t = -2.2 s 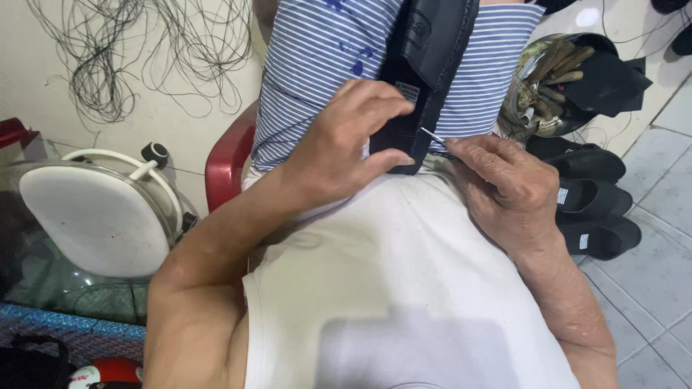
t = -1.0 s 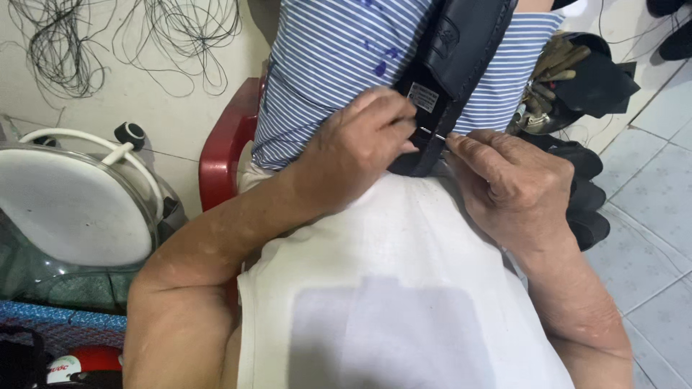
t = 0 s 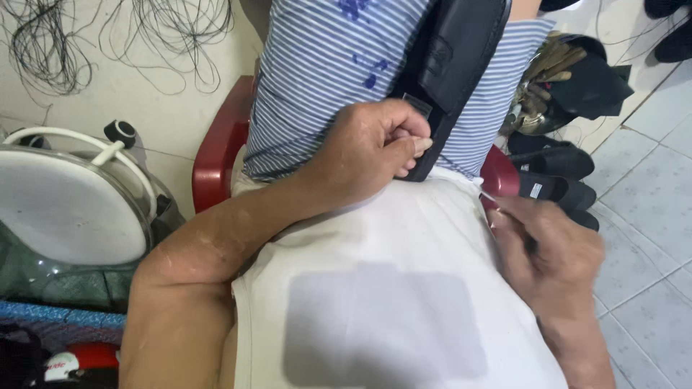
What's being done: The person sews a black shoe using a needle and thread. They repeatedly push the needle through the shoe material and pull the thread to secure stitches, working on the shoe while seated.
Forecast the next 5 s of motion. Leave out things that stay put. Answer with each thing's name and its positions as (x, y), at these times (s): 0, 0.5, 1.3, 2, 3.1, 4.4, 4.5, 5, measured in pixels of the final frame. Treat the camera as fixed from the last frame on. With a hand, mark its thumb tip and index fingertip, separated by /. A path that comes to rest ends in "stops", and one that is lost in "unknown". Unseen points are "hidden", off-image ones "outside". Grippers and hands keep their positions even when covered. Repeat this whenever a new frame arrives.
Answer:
black leather sandal: (448, 76) (453, 83) (456, 80) (455, 82) (455, 82) (463, 79) (463, 80) (458, 76)
wooden-handled stitching awl: (495, 201) (489, 184) (508, 159) (548, 169) (538, 149) (464, 153) (467, 152) (458, 142)
black sewing thread: (454, 169) (439, 172) (444, 166) (434, 164) (463, 165) (304, 112) stops
left hand: (420, 140)/(428, 142) (427, 141)/(418, 148) (433, 137)/(422, 145) (414, 159)/(395, 172) (425, 177)/(427, 185) (429, 171)/(438, 113) (431, 170)/(445, 117) (432, 167)/(445, 112)
right hand: (492, 204)/(487, 198) (443, 198)/(451, 203) (449, 164)/(457, 169) (489, 181)/(471, 170) (513, 152)/(488, 127) (481, 169)/(476, 158) (489, 164)/(478, 158) (481, 147)/(469, 145)

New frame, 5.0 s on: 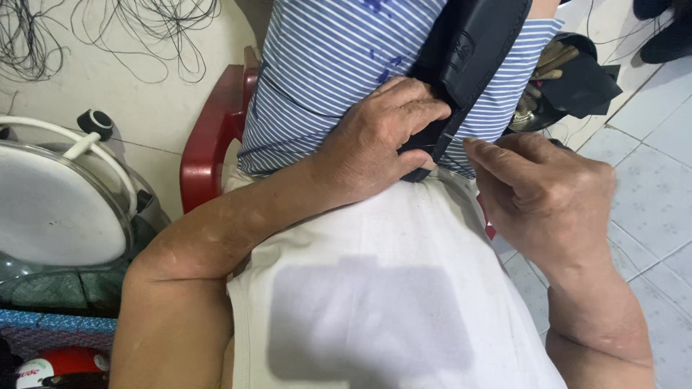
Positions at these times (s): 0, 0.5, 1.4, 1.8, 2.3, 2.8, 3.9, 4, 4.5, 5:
wooden-handled stitching awl: (461, 142) (452, 140) (505, 196) (495, 169) (562, 159) (628, 88) (539, 139) (542, 154) (467, 143) (474, 140)
black sewing thread: (303, 110) (419, 132) (472, 158) (464, 150) (457, 142) (443, 125) (464, 135) (483, 136) (393, 128) (403, 128)
left hand: (433, 166)/(450, 110) (427, 150)/(416, 144) (432, 131)/(441, 119) (435, 127)/(438, 135) (432, 148)/(412, 164) (396, 117)/(366, 154) (446, 122)/(445, 139) (467, 135)/(470, 133) (181, 51)/(160, 46) (436, 164)/(454, 103)
right hand: (484, 147)/(473, 145) (464, 143)/(464, 139) (496, 209)/(499, 189) (445, 170)/(456, 161) (505, 176)/(484, 156) (581, 78)/(587, 77) (491, 137)/(491, 156) (484, 146)/(486, 169) (467, 165)/(483, 146) (501, 154)/(489, 145)

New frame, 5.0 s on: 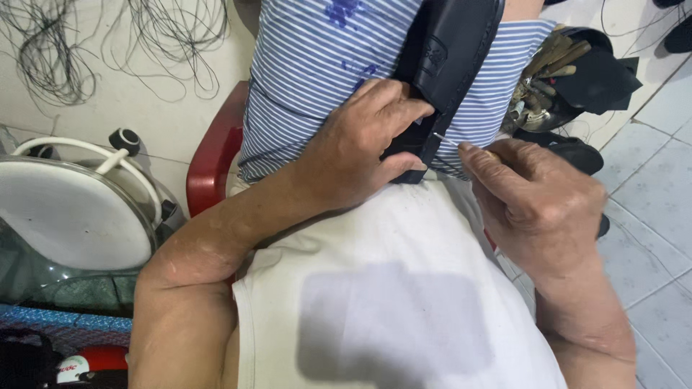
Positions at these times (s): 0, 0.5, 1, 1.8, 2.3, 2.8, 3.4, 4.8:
black leather sandal: (446, 76) (441, 73) (432, 69) (442, 59) (442, 69) stops
wooden-handled stitching awl: (455, 144) (430, 130) (440, 134) (496, 186) (510, 189) (520, 151) (655, 108) (455, 136)
black sewing thread: (394, 135) (400, 134) (409, 132) (455, 151) (444, 158) (412, 138) (414, 129) (395, 125)
left hand: (421, 169)/(429, 109) (416, 162)/(426, 106) (401, 143)/(409, 147) (416, 119)/(419, 115) (420, 119)/(416, 136) (412, 150)/(392, 171) (209, 54)/(191, 66) (275, 90)/(248, 74)
right hand: (484, 156)/(469, 149) (456, 126)/(442, 137) (449, 139)/(447, 133) (491, 204)/(500, 188) (451, 196)/(462, 201) (450, 161)/(443, 141) (635, 96)/(636, 90) (468, 153)/(468, 142)

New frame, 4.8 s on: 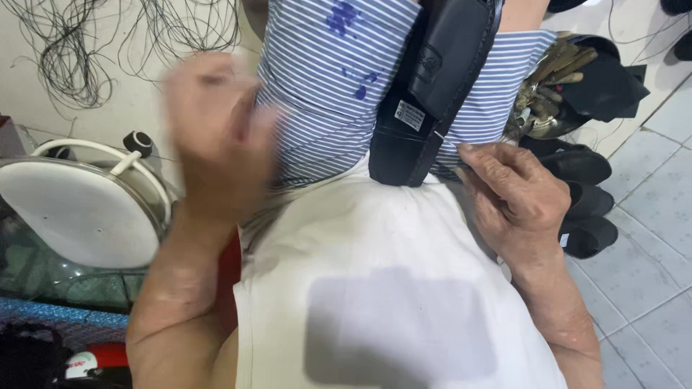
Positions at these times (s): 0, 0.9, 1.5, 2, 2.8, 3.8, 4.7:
black leather sandal: (437, 82) (444, 76) (427, 70) (443, 66) stops
wooden-handled stitching awl: (454, 145) (446, 131) (443, 135) (442, 134) (486, 163) (505, 147) (610, 103)
black sewing thread: (395, 134) (403, 138) (410, 140) (416, 125) (447, 146) (447, 150) (435, 123)
left hand: (280, 100)/(255, 84) (425, 162)/(426, 117) (404, 147)/(398, 157) (417, 132)/(415, 126) (418, 131)/(417, 143) (425, 118)/(420, 136) (412, 126)/(394, 148)
right hand: (467, 162)/(466, 151) (463, 132)/(455, 142) (465, 140)/(456, 141) (463, 140)/(456, 138) (437, 157)/(444, 155) (453, 175)/(458, 173) (531, 93)/(545, 94)

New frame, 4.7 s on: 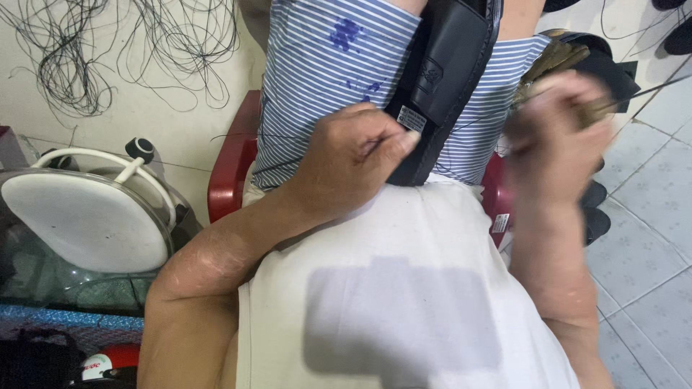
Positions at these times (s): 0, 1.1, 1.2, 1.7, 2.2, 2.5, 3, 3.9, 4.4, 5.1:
wooden-handled stitching awl: (597, 110) (537, 125) (526, 150) (482, 172) (461, 144) (461, 144) (458, 135) (449, 130) (458, 142) (492, 169)
black sewing thread: (432, 132) (431, 134) (436, 144) (397, 136) hidden hidden hidden (421, 123) (426, 127) (449, 154)
left hand: (411, 139)/(395, 159) (402, 135)/(404, 151) (413, 137)/(421, 145) (221, 89)/(200, 104) (432, 166)/(423, 117) (435, 165)/(426, 116) (437, 164)/(421, 125) (399, 126)/(416, 124) (414, 136)/(422, 127) (423, 128)/(425, 133)
right hand: (523, 99)/(536, 101) (497, 132)/(493, 144) (482, 148)/(484, 156) (480, 172)/(485, 155) (472, 161)/(474, 152) (475, 158)/(472, 150) (476, 139)/(467, 144) (459, 133)/(459, 133) (465, 156)/(466, 144) (445, 193)/(450, 186)

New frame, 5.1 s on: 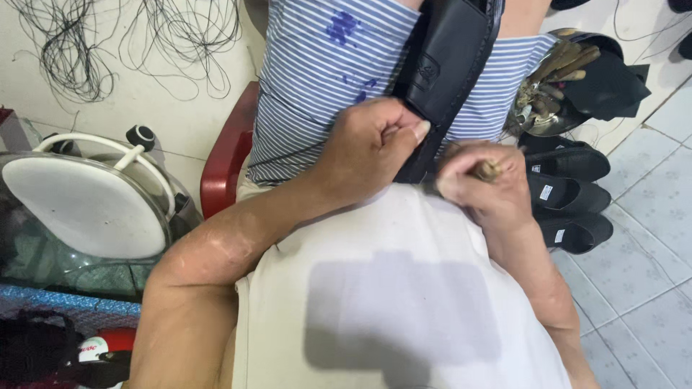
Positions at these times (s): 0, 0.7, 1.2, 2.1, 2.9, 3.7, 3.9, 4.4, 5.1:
wooden-handled stitching awl: (486, 171) (519, 171) (539, 161) (653, 125) (543, 152) (462, 134) (462, 136) (447, 119) (452, 122)
black sewing thread: (443, 155) (457, 176) (442, 150) (417, 122) (444, 141) hidden hidden hidden (409, 120)
left hand: (417, 127)/(420, 132) (419, 123)/(418, 131) (407, 137)/(408, 142) (247, 67)/(225, 43) (405, 135)/(415, 142) (398, 161)/(383, 107) (427, 160)/(418, 117) (434, 160)/(406, 128) (392, 96)/(392, 112)
right hand: (437, 194)/(444, 187) (459, 171)/(464, 174) (490, 181)/(479, 177) (624, 108)/(624, 108) (497, 142)/(496, 155) (477, 156)/(472, 145) (481, 149)/(475, 138) (462, 129)/(454, 121) (468, 129)/(463, 120)

